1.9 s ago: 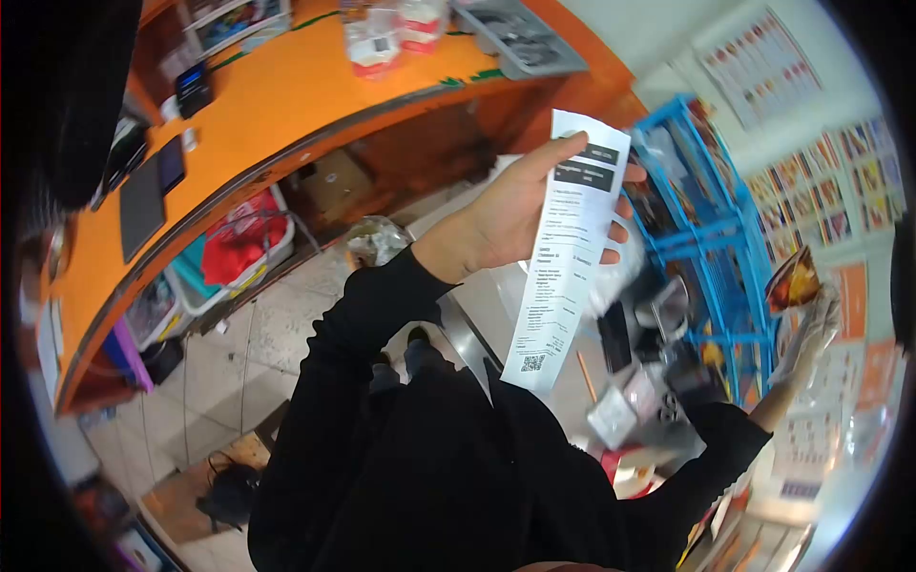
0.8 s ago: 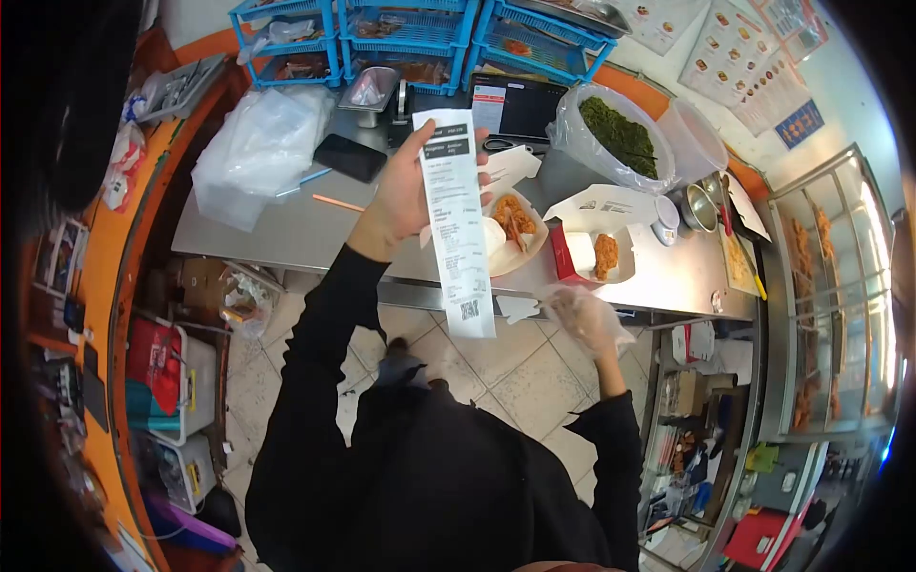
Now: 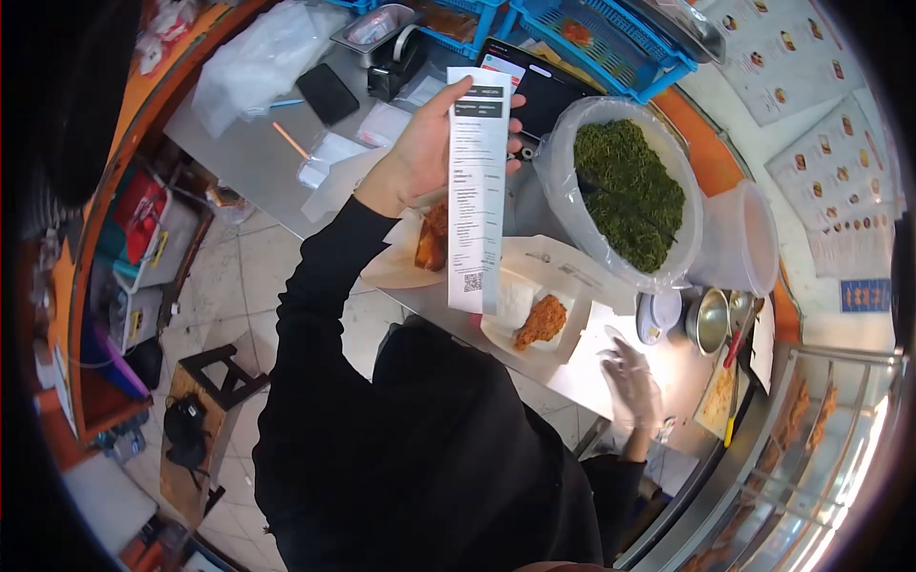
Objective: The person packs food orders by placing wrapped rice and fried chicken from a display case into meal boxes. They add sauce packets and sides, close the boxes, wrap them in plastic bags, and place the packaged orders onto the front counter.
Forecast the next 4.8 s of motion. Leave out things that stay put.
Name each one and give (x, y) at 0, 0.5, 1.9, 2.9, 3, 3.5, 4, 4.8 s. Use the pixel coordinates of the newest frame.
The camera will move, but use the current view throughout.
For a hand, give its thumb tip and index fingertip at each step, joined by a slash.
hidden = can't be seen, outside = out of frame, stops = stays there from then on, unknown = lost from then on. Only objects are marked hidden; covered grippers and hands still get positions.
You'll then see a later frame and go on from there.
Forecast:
long paper receipt: (477, 190) (550, 267) (531, 288) (513, 353) (513, 360) (432, 393) (389, 393) (446, 391)
black serving spoon: hidden (686, 190) hidden hidden hidden (696, 295) (583, 292) (695, 191)
scrambled egg portion: hidden hidden hidden hidden hidden (702, 294) (567, 315) (567, 309)
left hand: (465, 78)/(521, 102) (509, 170)/(553, 164) (454, 219)/(502, 192) (424, 310)/(462, 273) (424, 317)/(465, 280) (329, 360)/(359, 325) (297, 351)/(325, 323) (355, 366)/(379, 334)
right hand: (607, 364)/(619, 342) (708, 215)/(708, 200) (657, 185)/(658, 178) (680, 163)/(674, 160) (700, 172)/(694, 168) (701, 315)/(701, 302) (590, 327)/(570, 313) (716, 220)/(719, 196)

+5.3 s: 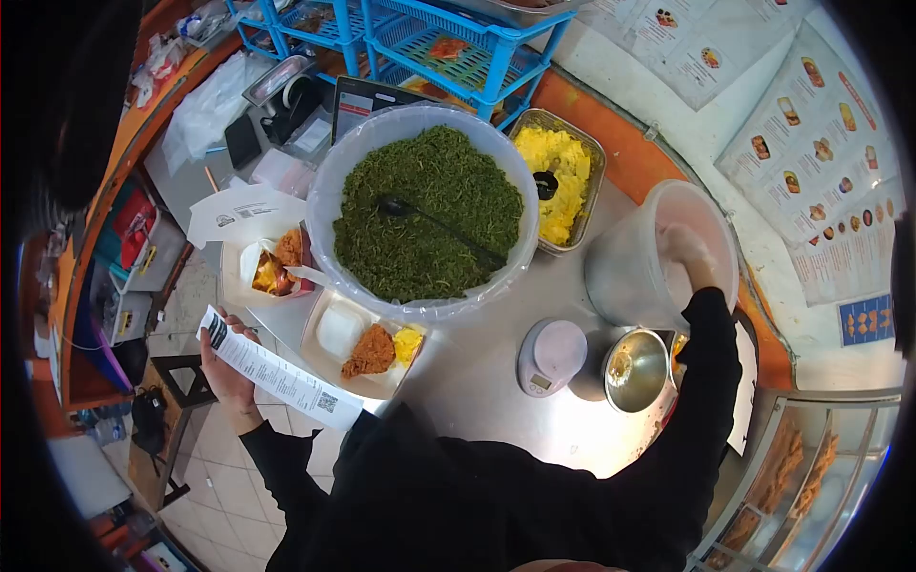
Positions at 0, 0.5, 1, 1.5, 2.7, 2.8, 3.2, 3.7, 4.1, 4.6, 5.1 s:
long paper receipt: (275, 375) (272, 371) (259, 390) (237, 381) (165, 208) (167, 203) (161, 207) (144, 208) (142, 234) (149, 294) (149, 331)
small green condiment packet: hidden hidden hidden (351, 324) hidden hidden hidden (333, 321) stops
orange-red sauce packet: (447, 49) (447, 49) (447, 49) (447, 49) (470, 51) (472, 51) (446, 48) (277, 121) (313, 336) (349, 346) (349, 346)
left hand: (205, 331)/(221, 307) (200, 323)/(222, 300) (186, 346)/(204, 324) (169, 329)/(189, 307) (148, 193)/(158, 180) (151, 187)/(162, 173) (144, 193)/(154, 179) (131, 186)/(138, 171) (128, 195)/(139, 183) (124, 246)/(134, 233) (114, 289)/(123, 275)
right hand: (660, 237)/(663, 239) (666, 240)/(667, 236) (637, 292)/(635, 271) (353, 374)/(324, 361) (467, 65)/(483, 67) (464, 61)/(480, 67) (427, 45)/(440, 47) (243, 104)/(267, 91) (284, 333)/(293, 310) (584, 324)/(621, 303) (602, 205)/(617, 194)

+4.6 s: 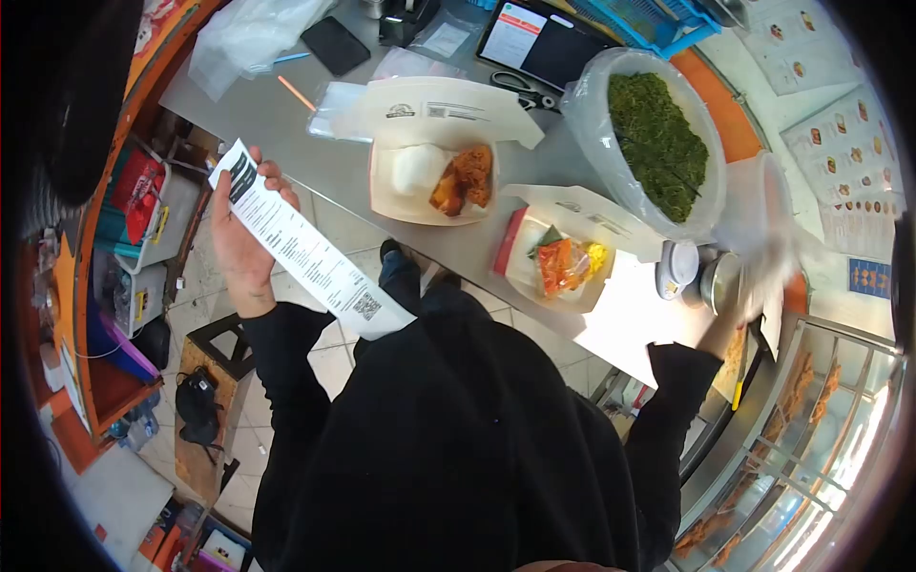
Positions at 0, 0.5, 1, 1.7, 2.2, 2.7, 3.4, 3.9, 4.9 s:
long paper receipt: (301, 246) (308, 310) (284, 225) (253, 141) (248, 105) (248, 97) (245, 97) (242, 101) (244, 127)
meal box with rice and chicken: (434, 176) (434, 176) (434, 176) (415, 161) (413, 123) stops
orange pencil: (296, 93) (296, 93) (296, 93) (296, 93) (296, 93) (296, 93) (296, 93) (296, 93) (290, 123)
left hand: (226, 177)/(257, 150) (213, 258)/(236, 226) (235, 176)/(248, 153) (251, 103)/(267, 97) (257, 66)/(270, 65) (258, 61)/(268, 59) (258, 60)/(268, 60) (257, 61)/(273, 58) (250, 110)/(258, 90)
right hand: (764, 248)/(774, 237) (736, 160)/(742, 153) (746, 202)/(743, 180) (431, 172)/(474, 193) (492, 114)/(501, 108) (517, 63)/(536, 57) (500, 69)/(508, 58) (519, 91)/(529, 81) (267, 111)/(269, 111)

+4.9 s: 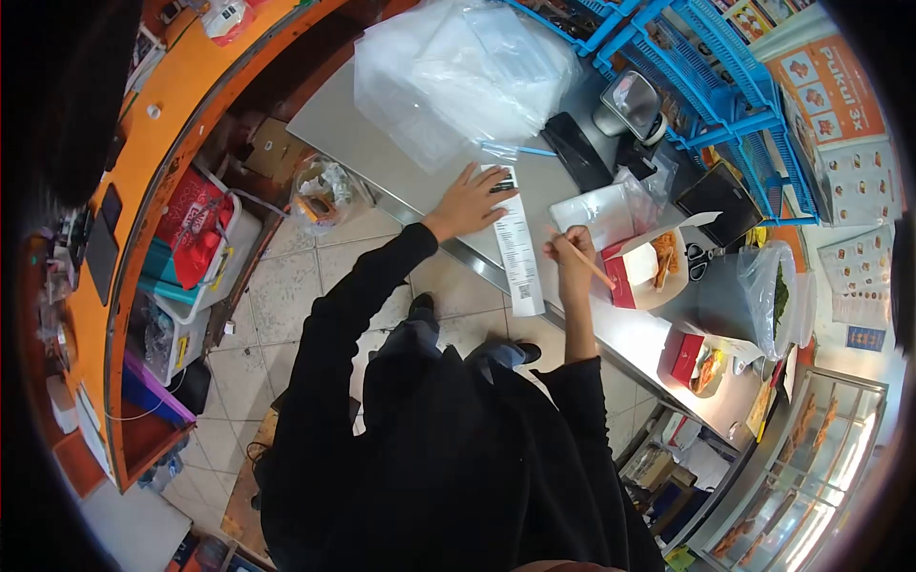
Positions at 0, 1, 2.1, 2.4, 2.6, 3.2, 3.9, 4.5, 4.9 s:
meal box with rice and chicken: (647, 269) (647, 269) (647, 269) (647, 269) (647, 269) (647, 269) (647, 269) (636, 267) (562, 264)
orange pencil: (585, 260) (569, 258) (554, 272) (511, 239) (510, 239) (506, 243) (507, 241) (525, 233) hidden
flat pack of clear plastic bags: (594, 216) (594, 216) (594, 216) (594, 216) (594, 216) (551, 192) (530, 116) stops
left hand: (504, 212)/(515, 189) (513, 210)/(521, 191) (514, 209)/(523, 185) (518, 231)/(521, 187) (517, 232)/(522, 188) (514, 235)/(519, 187) (517, 235)/(520, 187) (535, 226)/(544, 186) (510, 160)/(519, 149)
right hand: (558, 236)/(559, 236) (536, 234)/(538, 250) (543, 243)/(546, 247) (562, 249)/(569, 232) (565, 261)/(585, 246) (578, 211)/(575, 207) (586, 272)/(591, 260) (622, 278)/(622, 283) (533, 273)/(535, 267)

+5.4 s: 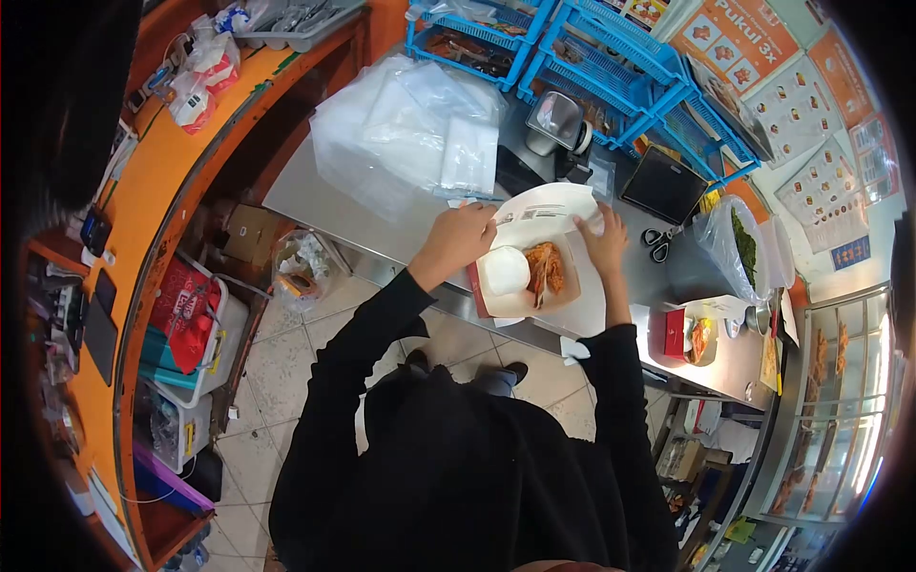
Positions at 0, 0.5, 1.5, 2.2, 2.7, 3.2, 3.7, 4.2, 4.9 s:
meal box with rice and chicken: (525, 273) (527, 270) (542, 258) (535, 267) (535, 263) (538, 261) (531, 268) (528, 261) (519, 229)
pack of small pink zip bags: (581, 202) (581, 202) (581, 202) (581, 202) (581, 202) (581, 202) (581, 202) (589, 203) (626, 233)
left hand: (495, 224)/(489, 220) (501, 208)/(502, 208) (511, 199)/(513, 191) (477, 263)/(496, 236) (489, 260)/(490, 236) (501, 295)/(501, 253) (500, 304)/(513, 279) (508, 295)/(517, 279) (503, 262)/(512, 245)
right hand: (583, 221)/(601, 205) (572, 220)/(569, 220) (570, 203)/(584, 206) (585, 261)/(577, 243) (580, 254)/(577, 242) (573, 295)/(573, 264) (561, 309)/(557, 286) (562, 201)/(562, 188) (596, 159)/(585, 173)

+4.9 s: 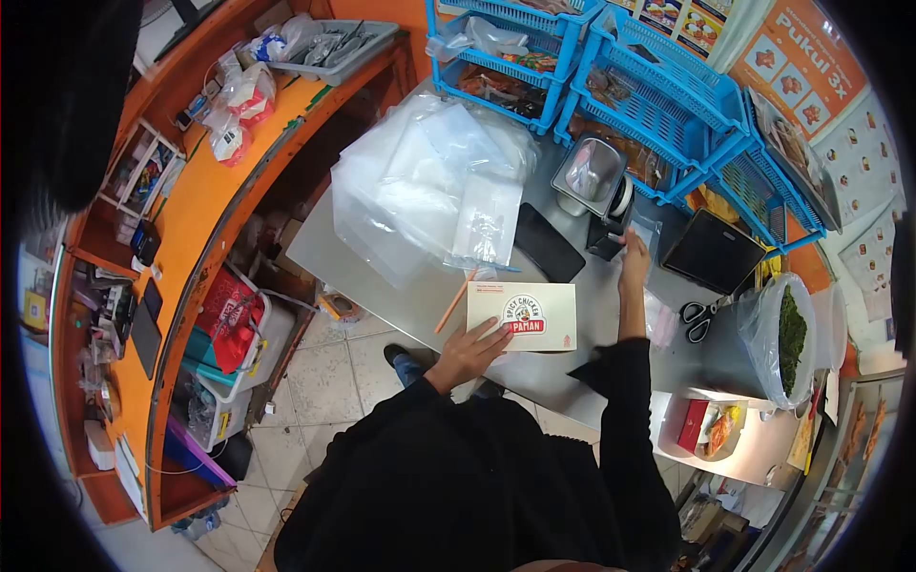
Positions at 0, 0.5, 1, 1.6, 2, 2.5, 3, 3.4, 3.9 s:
meal box with rice and chicken: (521, 317) (522, 317) (492, 300) stops
meal box with rice, chicken and sides: (710, 429) (710, 429) (710, 429) (710, 429) (710, 429) (714, 428) (706, 426) (607, 384) (579, 372)
orange pencil: (452, 305) (452, 305) (452, 305) (452, 305) (452, 305) (420, 242) (489, 247) stops
left hand: (499, 350)/(509, 337) (501, 353)/(508, 335) (480, 340)/(482, 324) (483, 335)/(483, 322) (450, 323)/(447, 310) (408, 263)/(413, 248) (531, 321)/(545, 304) (584, 339)/(593, 316) (600, 309)/(605, 304)
right hand: (631, 228)/(618, 242) (609, 253)/(602, 269) (602, 267)/(592, 285) (505, 330)/(507, 342) (540, 332)/(547, 345) (691, 435)/(698, 441) (679, 427)/(687, 425) (588, 401)/(600, 385) (651, 348)/(645, 344)

